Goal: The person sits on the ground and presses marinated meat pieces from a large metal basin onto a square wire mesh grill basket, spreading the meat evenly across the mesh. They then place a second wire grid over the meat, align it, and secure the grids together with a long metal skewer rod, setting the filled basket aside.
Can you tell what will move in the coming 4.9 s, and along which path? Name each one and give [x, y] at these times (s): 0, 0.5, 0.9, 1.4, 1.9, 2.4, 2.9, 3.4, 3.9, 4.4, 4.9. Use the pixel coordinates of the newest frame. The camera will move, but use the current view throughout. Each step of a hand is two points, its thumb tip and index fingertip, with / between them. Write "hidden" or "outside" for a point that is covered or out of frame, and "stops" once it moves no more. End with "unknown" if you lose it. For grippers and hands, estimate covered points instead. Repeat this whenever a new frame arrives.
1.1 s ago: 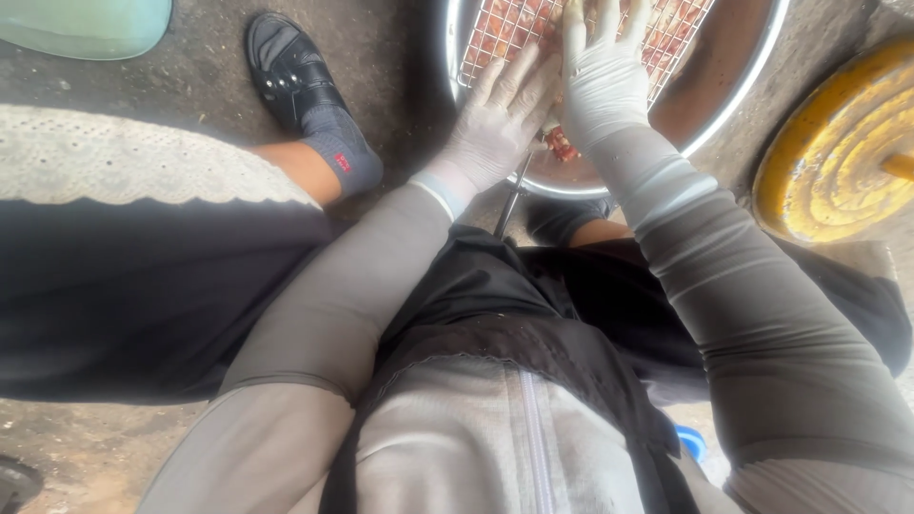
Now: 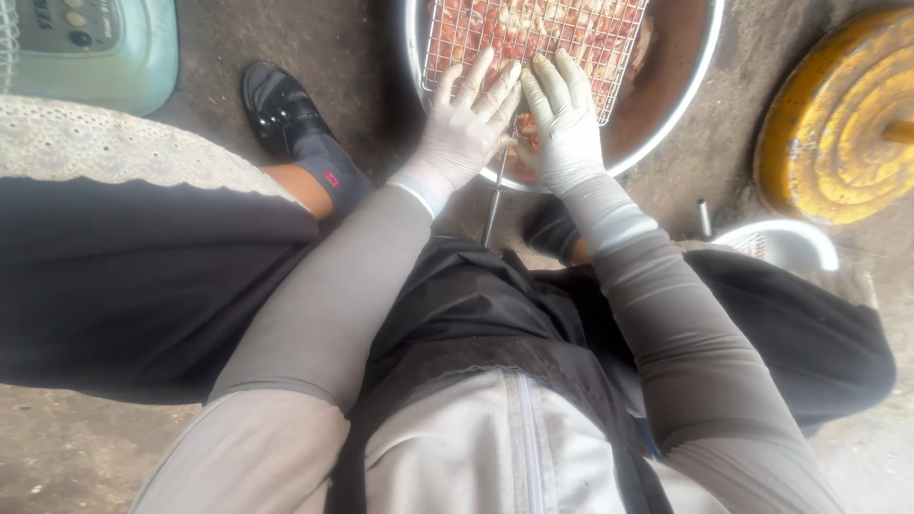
wire grill basket filled with meat: [531, 36] [536, 47] [540, 44] [526, 46] [512, 35] [508, 29] [505, 36] [509, 47] [512, 53] [510, 58] [506, 61]
left hand: [512, 139]/[516, 82] [510, 141]/[520, 95] [511, 128]/[522, 96] [509, 84]/[515, 61] [555, 60]/[576, 9] [556, 65]/[551, 30] [548, 78]/[567, 15] [546, 77]/[585, 19] [547, 73]/[591, 26] [542, 75]/[587, 32] [535, 73]/[576, 33]
right hand: [521, 140]/[528, 72] [530, 132]/[534, 80] [539, 108]/[545, 76] [507, 130]/[517, 121] [476, 128]/[482, 124] [473, 139]/[485, 128] [475, 145]/[478, 134] [476, 147]/[480, 144] [480, 146]/[483, 140] [481, 147]/[484, 144] [471, 144]/[484, 145]

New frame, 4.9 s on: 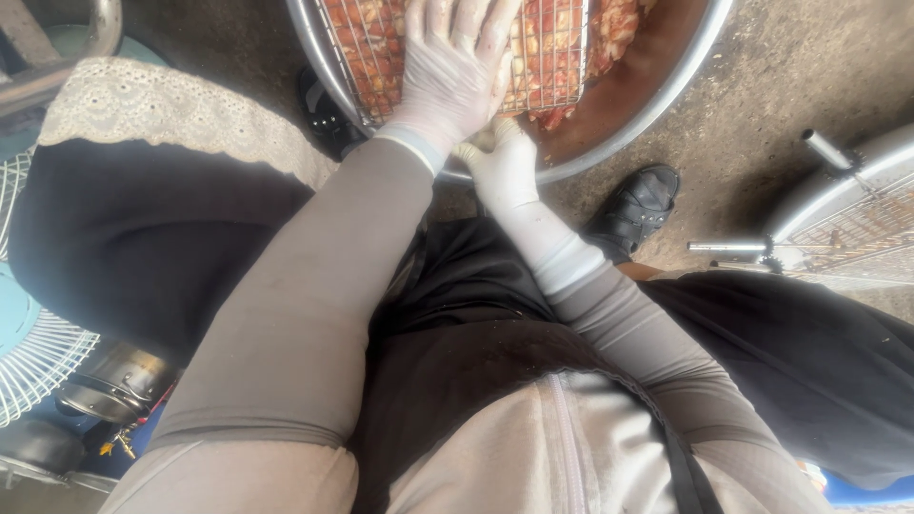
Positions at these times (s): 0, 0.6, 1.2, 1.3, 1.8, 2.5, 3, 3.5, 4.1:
wire grill basket filled with meat: [457, 46] [451, 45] [449, 45] [448, 46] [446, 44] [444, 13] outside outside outside
left hand: [493, 46]/outside [493, 42]/outside [491, 46]/outside [491, 47]/outside [486, 36]/outside [466, 57]/outside [460, 95]/[501, 16] [457, 43]/[473, 15] [451, 50]/outside
right hand: [458, 142]/[477, 137] [461, 144]/[476, 138] [459, 141]/[470, 142] [460, 139]/[471, 141] [459, 135]/[473, 127] [455, 131]/[465, 130] [457, 111]/[470, 108] [436, 158]/[461, 130] [486, 150]/[506, 132]

